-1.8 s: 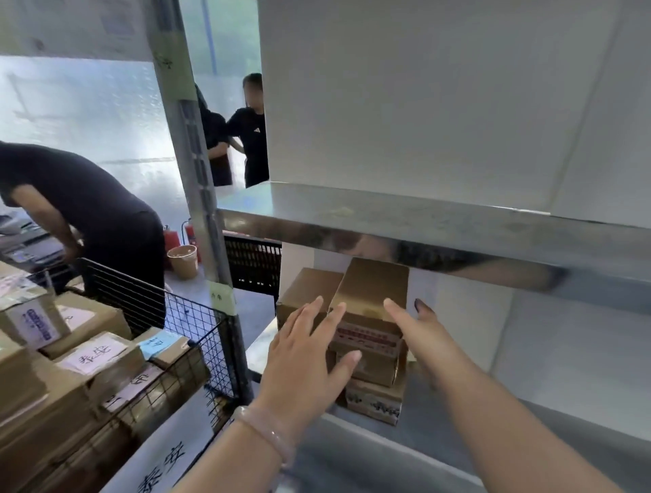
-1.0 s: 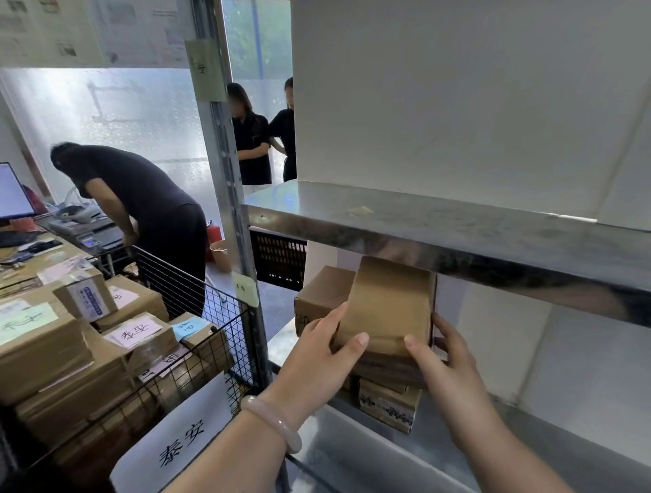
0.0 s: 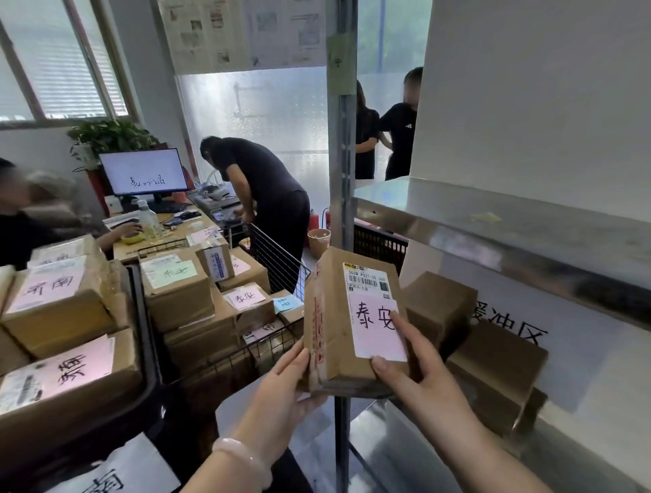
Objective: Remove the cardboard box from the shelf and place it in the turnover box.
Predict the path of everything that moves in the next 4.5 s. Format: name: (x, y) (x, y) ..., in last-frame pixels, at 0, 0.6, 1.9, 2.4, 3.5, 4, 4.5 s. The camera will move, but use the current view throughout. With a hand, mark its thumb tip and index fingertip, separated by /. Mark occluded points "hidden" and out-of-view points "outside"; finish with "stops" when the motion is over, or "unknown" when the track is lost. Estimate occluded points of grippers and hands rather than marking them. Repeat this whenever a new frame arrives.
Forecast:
cardboard box with red-printed tape and pink 泰安 note: (356, 323) (289, 288) (247, 284) stops
cardboard box with blue 泰安 note: (496, 371) (496, 371) (496, 371) (496, 371) (520, 381) (485, 388) (408, 362)
left hand: (307, 350)/(316, 339) (243, 320)/(236, 301) (304, 303)/(301, 266) (415, 347)/(416, 304) (487, 383)/(474, 346) (498, 399)/(478, 386) (376, 362)/(393, 360)
right hand: (373, 355)/(392, 307) (321, 302)/(318, 287) (315, 279)/(321, 248) (449, 346)/(490, 318) (558, 409)/(600, 363) (535, 433)/(551, 379) (447, 396)/(454, 342)

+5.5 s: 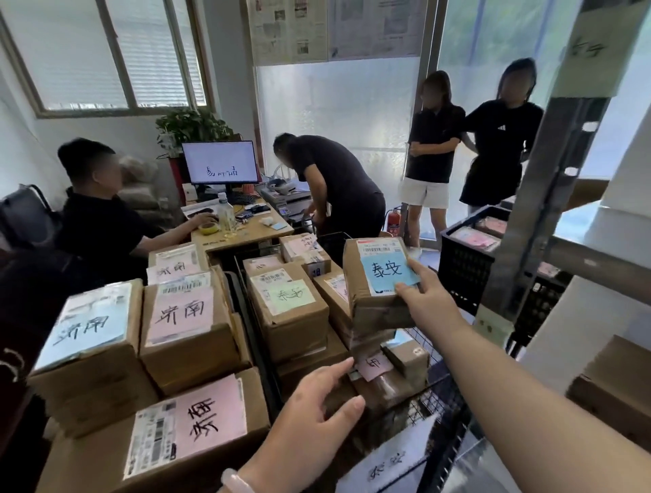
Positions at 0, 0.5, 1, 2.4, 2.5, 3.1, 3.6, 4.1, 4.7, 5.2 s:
cardboard box with blue 泰安 note: (381, 283) (341, 274) stops
cardboard box with black-printed tape and pink 泰安 note: outside outside outside outside outside outside outside outside (472, 372) (351, 341)
left hand: (360, 395)/(356, 360) (345, 380)/(341, 339) (489, 420)/(477, 358) outside outside outside outside outside (420, 453)/(402, 388) (315, 388)/(310, 332)
right hand: (397, 282)/(407, 258) (354, 268)/(373, 250) (500, 421)/(516, 368) outside outside outside outside outside (485, 444)/(506, 351) (367, 395)/(355, 320)

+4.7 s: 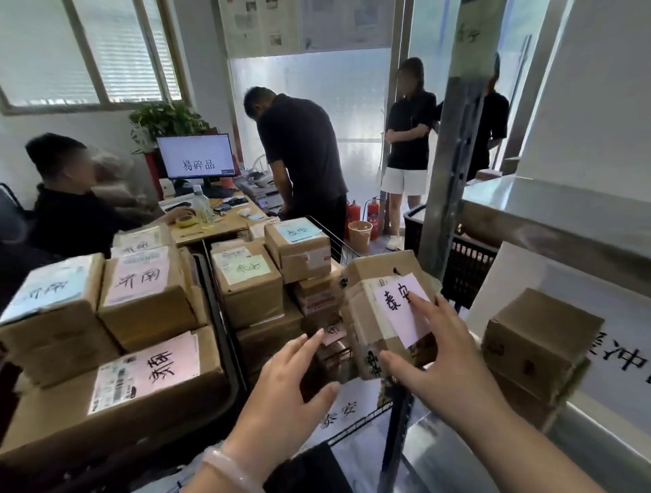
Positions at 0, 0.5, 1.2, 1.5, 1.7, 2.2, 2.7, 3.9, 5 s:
cardboard box with black-printed tape and pink 泰安 note: (389, 313) (284, 297) (279, 318) (283, 327) (286, 338) (294, 371) (291, 385) stops
cardboard box with pink 济南 note: (539, 341) (539, 341) (539, 341) (539, 341) (539, 341) (539, 341) (539, 341) (539, 337) (509, 344)
left hand: (340, 377)/(323, 325) (255, 333)/(252, 287) (250, 282)/(246, 252) (257, 287)/(254, 255) (259, 288)/(255, 259) (267, 295)/(267, 267) (310, 313)/(308, 273) (450, 390)/(453, 341) (491, 358)/(470, 318)
right hand: (380, 357)/(407, 289) (301, 337)/(294, 278) (302, 327)/(257, 300) (314, 332)/(255, 309) (315, 335)/(257, 320) (315, 367)/(270, 345) (324, 344)/(313, 293) (521, 360)/(548, 311) (538, 392)/(553, 328)

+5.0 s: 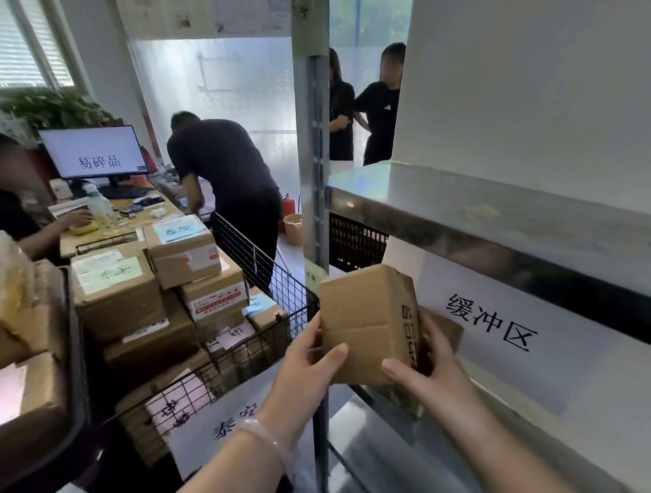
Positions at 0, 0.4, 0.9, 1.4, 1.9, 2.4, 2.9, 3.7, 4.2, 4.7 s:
cardboard box with pink 济南 note: (368, 325) (308, 328) (270, 327) (87, 352) outside outside outside stops
cardboard box with blue 济南 note and LOGO label: (444, 335) (444, 335) (444, 335) (444, 335) (444, 335) (444, 335) (444, 335) (444, 335) (428, 336) (424, 338)
left hand: (351, 342)/(334, 304) (312, 345)/(308, 329) (257, 357)/(258, 338) outside outside outside outside (356, 391)/(358, 332) (434, 371)/(409, 321) (398, 345)/(380, 328)
right hand: (380, 371)/(411, 304) (351, 355)/(367, 292) (274, 376)/(299, 287) (78, 413)/(103, 308) outside outside outside/(10, 257) (399, 379)/(429, 333) (443, 377)/(462, 357) (457, 373)/(467, 361)

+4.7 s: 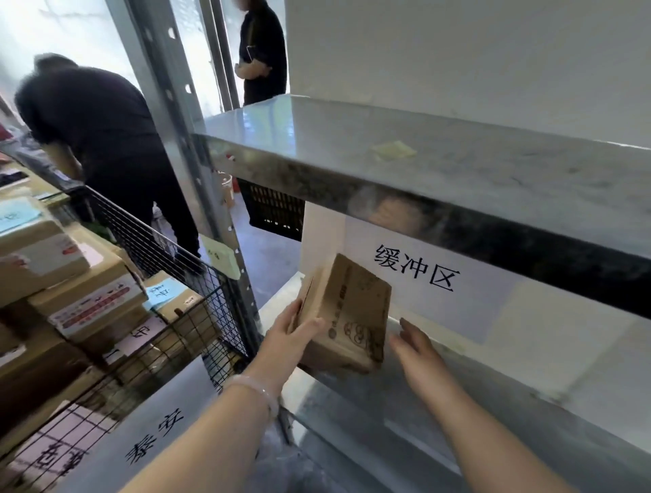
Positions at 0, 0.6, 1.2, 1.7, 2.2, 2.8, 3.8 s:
cardboard box with blue 济南 note and LOGO label: (344, 313) (282, 351) (170, 388) (64, 425) outside hidden hidden
left hand: (324, 316)/(306, 297) (259, 346)/(242, 321) (183, 346)/(154, 300) (57, 366)/(68, 311) outside unknown
right hand: (387, 329)/(397, 313) (292, 386)/(333, 287) (223, 404)/(257, 293) (171, 369)/(183, 331) outside/(56, 311) unknown

